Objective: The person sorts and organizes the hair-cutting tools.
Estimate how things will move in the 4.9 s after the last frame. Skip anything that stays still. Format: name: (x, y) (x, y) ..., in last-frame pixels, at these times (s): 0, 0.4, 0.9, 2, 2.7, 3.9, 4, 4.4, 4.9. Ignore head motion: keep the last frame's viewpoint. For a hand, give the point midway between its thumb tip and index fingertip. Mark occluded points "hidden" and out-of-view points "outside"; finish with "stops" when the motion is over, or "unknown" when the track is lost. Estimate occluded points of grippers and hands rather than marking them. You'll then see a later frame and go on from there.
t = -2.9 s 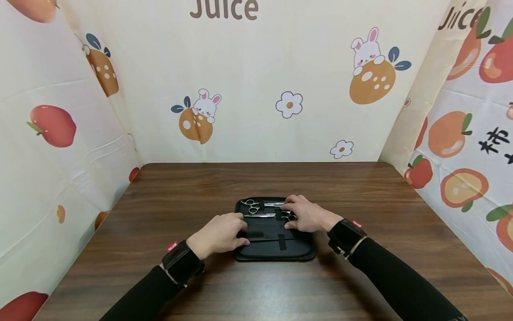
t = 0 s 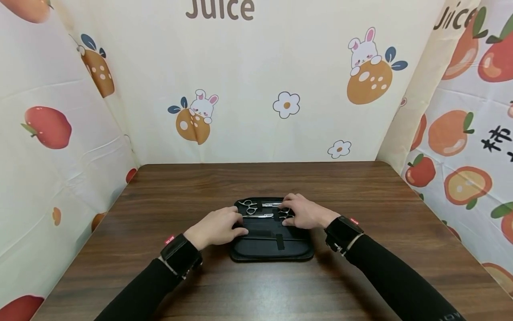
black zippered tool case: (272, 230) (271, 230) (271, 230) (272, 230) (269, 219) (266, 210) (265, 212) stops
left hand: (244, 232) (238, 213) (236, 205) (239, 200) (239, 189) (239, 191) (241, 194) (245, 204) (250, 213)
right hand: (281, 216) (283, 209) (290, 202) (294, 200) (294, 190) (294, 191) (294, 194) (293, 205) (286, 214)

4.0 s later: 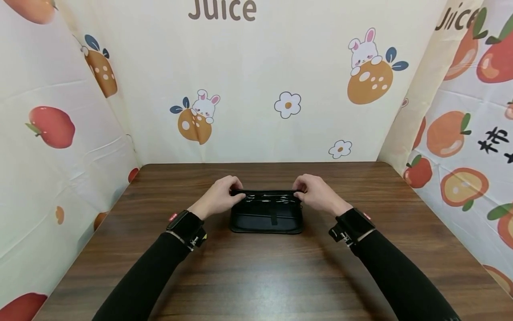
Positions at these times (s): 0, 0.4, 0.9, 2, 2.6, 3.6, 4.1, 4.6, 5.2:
left hand: (242, 195) (246, 205) (251, 213) (257, 211) stops
right hand: (295, 194) (294, 206) (287, 215) (286, 210) (287, 214) (302, 202) (303, 206) stops

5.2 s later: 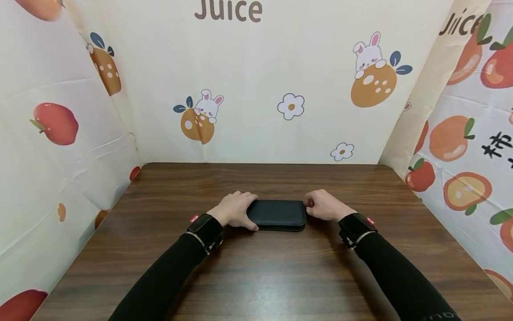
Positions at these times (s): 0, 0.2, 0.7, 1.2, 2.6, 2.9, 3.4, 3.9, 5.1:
right hand: (309, 210) (308, 210) (310, 212) (314, 221) (314, 228) (314, 229) (316, 228) (314, 232) (312, 234)

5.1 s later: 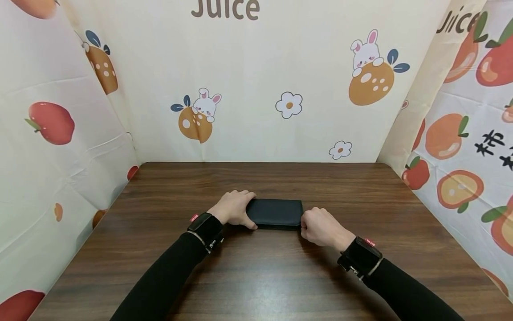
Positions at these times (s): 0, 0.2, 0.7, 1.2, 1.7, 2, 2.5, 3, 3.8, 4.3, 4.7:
right hand: (309, 233) (309, 233) (303, 237) (302, 238) (299, 238) (296, 238) (295, 237) (292, 236) (285, 236) (282, 237) (276, 237)

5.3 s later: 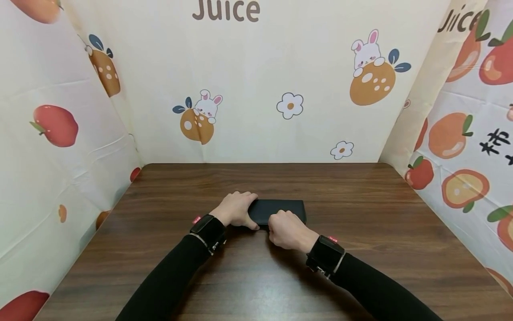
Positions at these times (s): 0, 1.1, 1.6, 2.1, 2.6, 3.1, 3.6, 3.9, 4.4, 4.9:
left hand: (259, 213) (262, 238) (267, 236) (267, 236) (265, 239) (263, 235) (264, 234) (263, 233) (256, 233) (255, 234)
right hand: (274, 237) (270, 240) (270, 241) (272, 241) (278, 221) (281, 215) stops

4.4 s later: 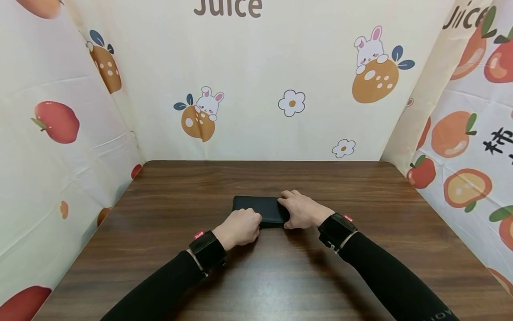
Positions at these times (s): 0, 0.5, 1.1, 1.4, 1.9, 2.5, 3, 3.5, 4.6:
left hand: (257, 231) (255, 232) (247, 231) (245, 231) (243, 230) (240, 230) (237, 230) (234, 229) (226, 222)

